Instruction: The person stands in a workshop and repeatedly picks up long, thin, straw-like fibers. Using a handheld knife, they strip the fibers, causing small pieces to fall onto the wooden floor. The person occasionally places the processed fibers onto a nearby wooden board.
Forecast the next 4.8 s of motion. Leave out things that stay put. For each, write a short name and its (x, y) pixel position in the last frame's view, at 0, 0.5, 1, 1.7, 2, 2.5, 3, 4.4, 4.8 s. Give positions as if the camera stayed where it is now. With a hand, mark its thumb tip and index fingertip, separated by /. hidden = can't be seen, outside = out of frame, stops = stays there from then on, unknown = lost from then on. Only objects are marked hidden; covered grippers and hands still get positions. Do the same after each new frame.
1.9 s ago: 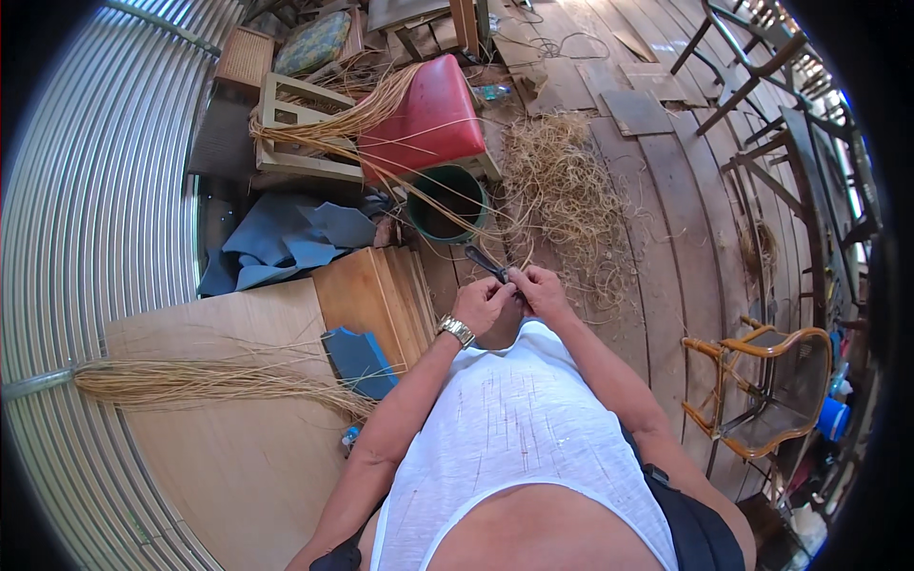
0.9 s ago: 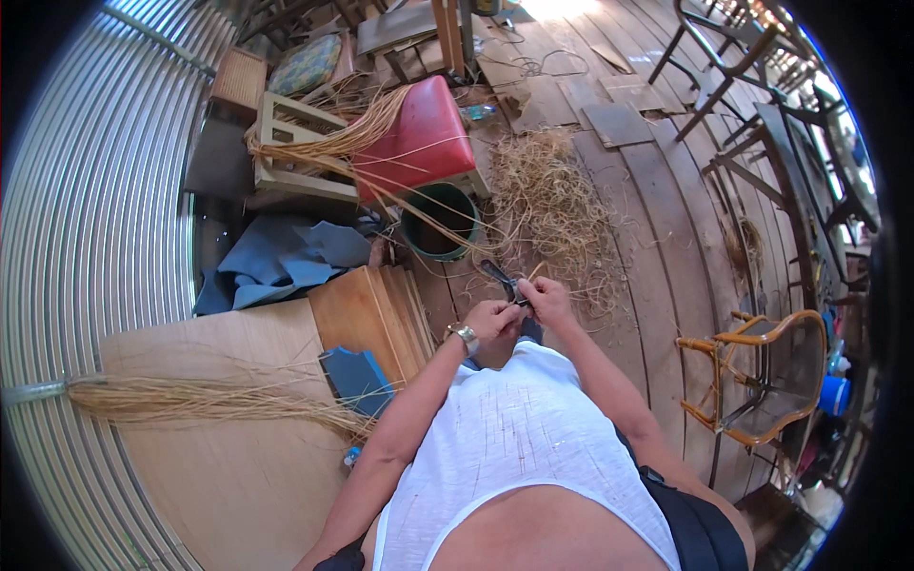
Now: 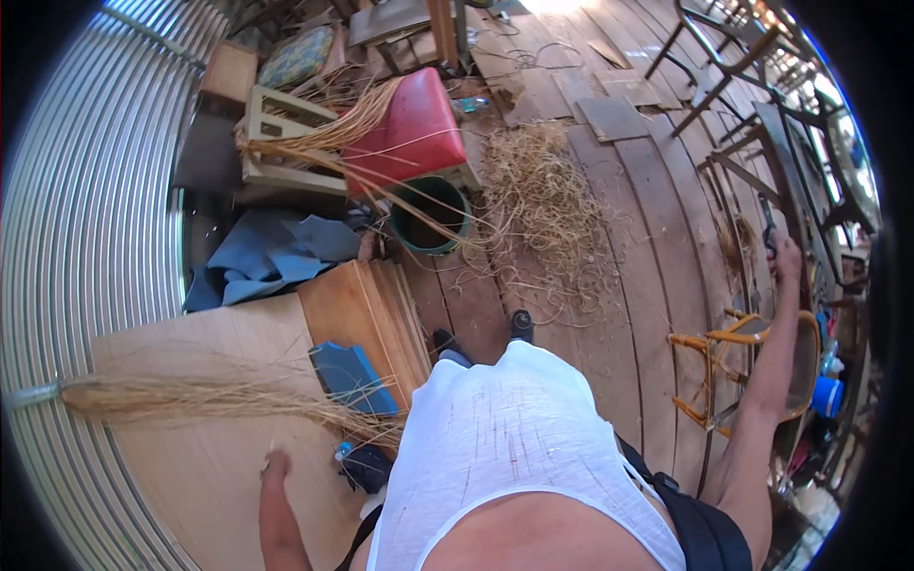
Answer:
black-handled shaving knife: (770, 233) (527, 267) (696, 254) (677, 259) (573, 322) (530, 314) (593, 280) (615, 332) (505, 315)
long thin rattan strand: (274, 445) (495, 314) (521, 331) (471, 340) (517, 306) (539, 325) (529, 330) (489, 332) (501, 293)
left hand: (288, 466)/(283, 468) (477, 322)/(474, 331) (332, 379)/(330, 384) (355, 404)/(354, 411) (513, 310)/(511, 315) (531, 330)/(526, 336) (452, 377)/(441, 380) (360, 379)/(358, 389) (507, 271)/(505, 271)
right hand: (776, 228)/(770, 242) (540, 271)/(543, 281) (704, 249)/(703, 261) (684, 258)/(687, 260) (586, 316)/(586, 320) (542, 315)/(545, 326) (602, 278)/(603, 292) (625, 324)/(627, 331) (519, 315)/(523, 317)

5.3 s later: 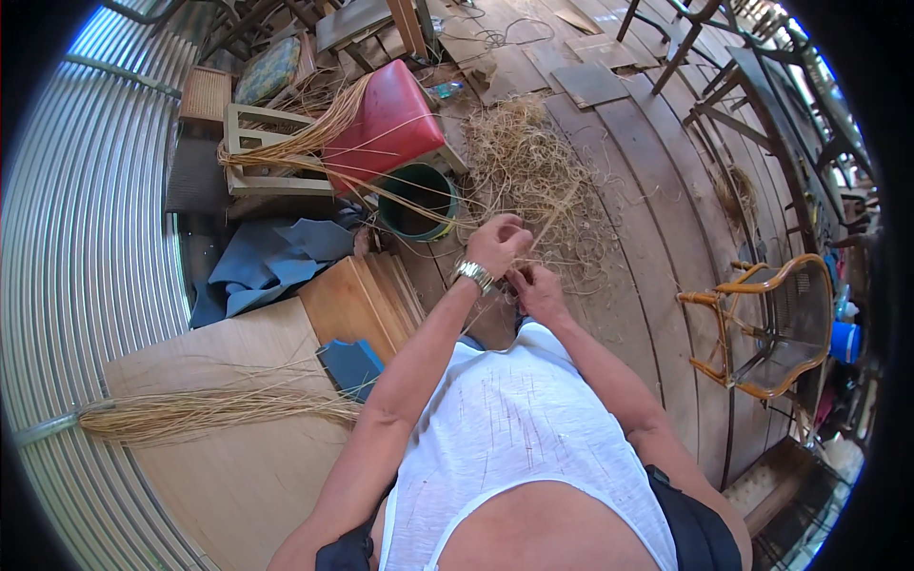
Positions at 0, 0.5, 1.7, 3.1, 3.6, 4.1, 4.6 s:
black-handled shaving knife: (511, 284) (544, 248) (660, 276) hidden hidden hidden (509, 256)
long thin rattan strand: (530, 251) (514, 283) (548, 328) (113, 446) (104, 430) hidden hidden
left hand: (525, 233)/(518, 227) (484, 314)/(477, 323) (387, 388)/(380, 391) (81, 460)/(81, 459) (77, 427)/(78, 427) (87, 438)/(93, 445) (103, 388)/(96, 413)
right hand: (511, 273)/(520, 275) (551, 241)/(554, 256) (667, 269)/(670, 283) (497, 190)/(510, 197) (492, 194)/(505, 201) (512, 198)/(524, 206) (510, 246)/(527, 254)

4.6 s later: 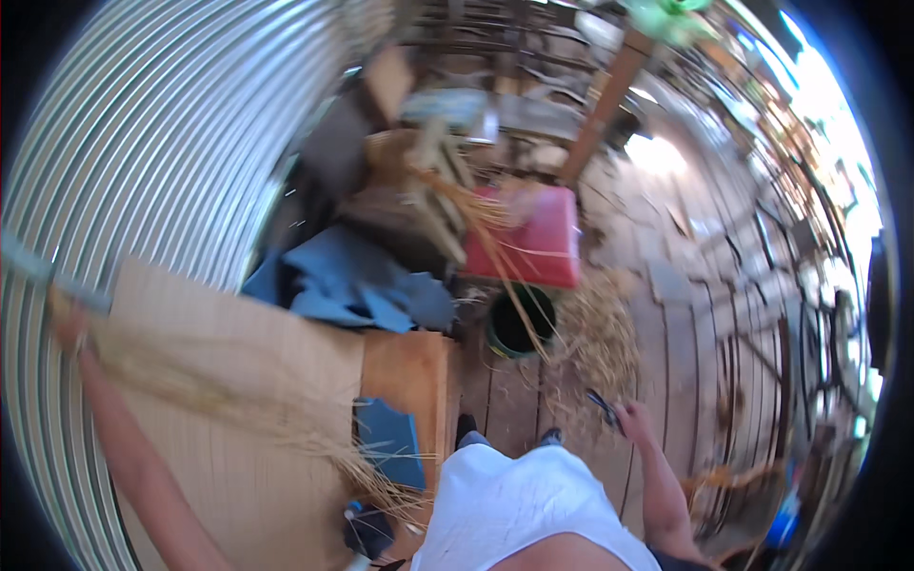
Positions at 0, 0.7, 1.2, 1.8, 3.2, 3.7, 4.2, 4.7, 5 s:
black-handled shaving knife: (610, 413) (616, 422) (649, 461) (624, 451) (625, 422) (653, 431) (638, 435) (621, 442) (600, 456)
left hand: (99, 262)/(69, 277) (592, 430)/(582, 441) (640, 445)/(658, 413) (634, 447)/(634, 442) (639, 416)/(639, 413) (658, 424)/(656, 421) (636, 441)/(646, 427) (616, 435)/(629, 425) (556, 331)/(555, 313)
right hand: (617, 406)/(623, 417) (627, 416)/(621, 418) (657, 463)/(657, 462) (627, 456)/(625, 447) (630, 429)/(627, 432) (661, 428)/(656, 438) (644, 430)/(642, 438) (621, 426)/(618, 432) (607, 458)/(606, 467)

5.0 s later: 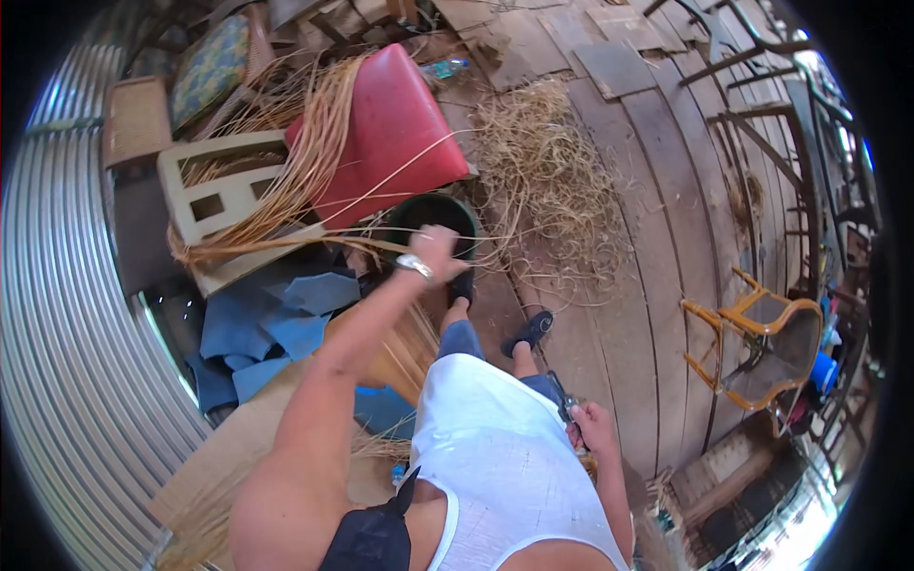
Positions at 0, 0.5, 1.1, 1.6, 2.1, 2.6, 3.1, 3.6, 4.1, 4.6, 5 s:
black-handled shaving knife: (567, 407) (590, 395) (682, 401) (645, 353) (703, 379) (633, 385) (623, 387) (615, 373) (651, 372) (655, 359) (652, 361)
long thin rattan strand: (378, 244) (402, 290) (575, 377) (624, 379) (596, 366) (582, 337) (615, 393) (602, 387) (590, 385) (603, 380) (580, 371)
left hand: (462, 265)/(451, 239) (484, 328)/(489, 322) (448, 335)/(442, 329) (614, 389)/(608, 379) (424, 326)/(418, 327) (561, 342)/(553, 349) (605, 393)/(603, 390) (602, 406)/(589, 397) (466, 380)/(448, 342) (540, 401)/(528, 396) (426, 368)/(402, 323)
right hand: (575, 408)/(576, 418) (596, 404)/(593, 411) (687, 406)/(687, 403) (651, 364)/(647, 364) (708, 383)/(704, 388) (644, 387)/(643, 388) (633, 395)/(628, 397) (625, 373)/(616, 383) (660, 373)/(649, 381) (665, 359)/(655, 366) (661, 362)/(650, 369)

